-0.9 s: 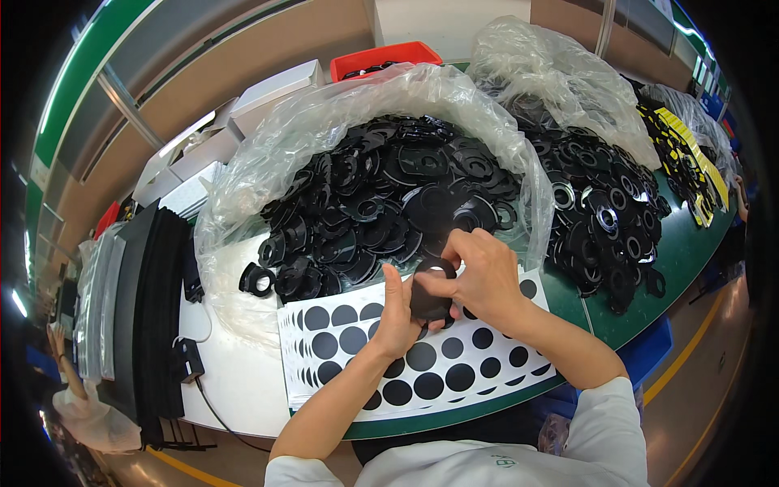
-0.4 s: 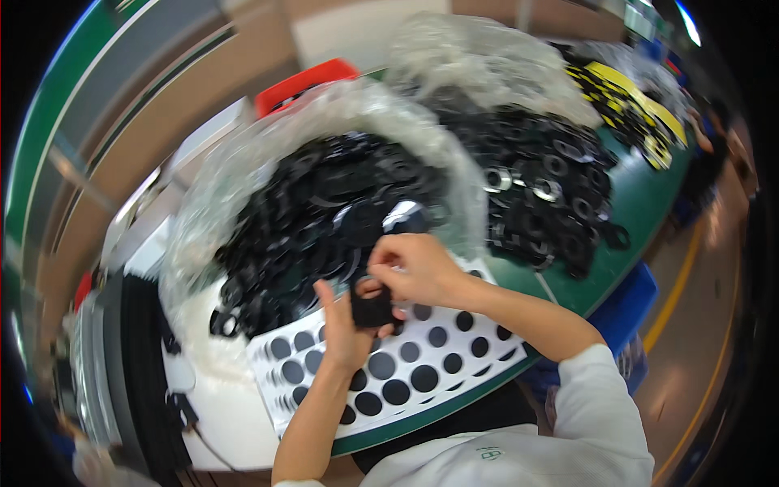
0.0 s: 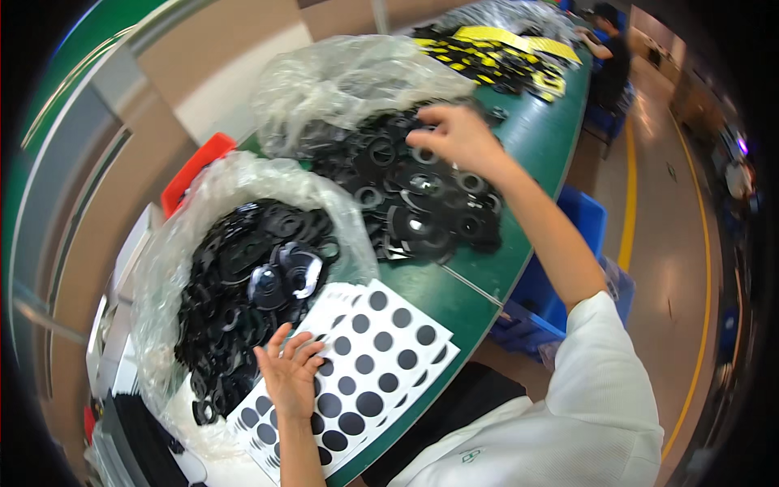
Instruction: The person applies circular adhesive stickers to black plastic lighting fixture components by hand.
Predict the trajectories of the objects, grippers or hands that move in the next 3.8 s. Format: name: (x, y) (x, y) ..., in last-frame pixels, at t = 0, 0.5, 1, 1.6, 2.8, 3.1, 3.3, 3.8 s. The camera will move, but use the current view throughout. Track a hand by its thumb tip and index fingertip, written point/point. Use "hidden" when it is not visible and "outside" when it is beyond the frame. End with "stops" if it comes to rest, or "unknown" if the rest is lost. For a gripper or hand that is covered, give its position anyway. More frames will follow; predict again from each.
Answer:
black plastic plate with round hole: (433, 327) (525, 305) (551, 277) (586, 232) hidden hidden hidden hidden
black plastic plate with round hole: hidden hidden hidden hidden (246, 278) (292, 339) (295, 342) (300, 343)
left hand: (254, 347)/(287, 327) (237, 356)/(257, 345) (239, 364)/(263, 361) (266, 364)/(289, 368) (271, 285)/(245, 280) (273, 331)/(286, 334) (265, 340)/(291, 340) (264, 342)/(299, 317)
right hand: (418, 134)/(426, 120) (538, 304)/(542, 301) (510, 318)/(511, 308) (581, 239)/(577, 239) (356, 403)/(342, 393) (363, 390)/(350, 380) (367, 395)/(353, 387) (304, 345)/(298, 336)

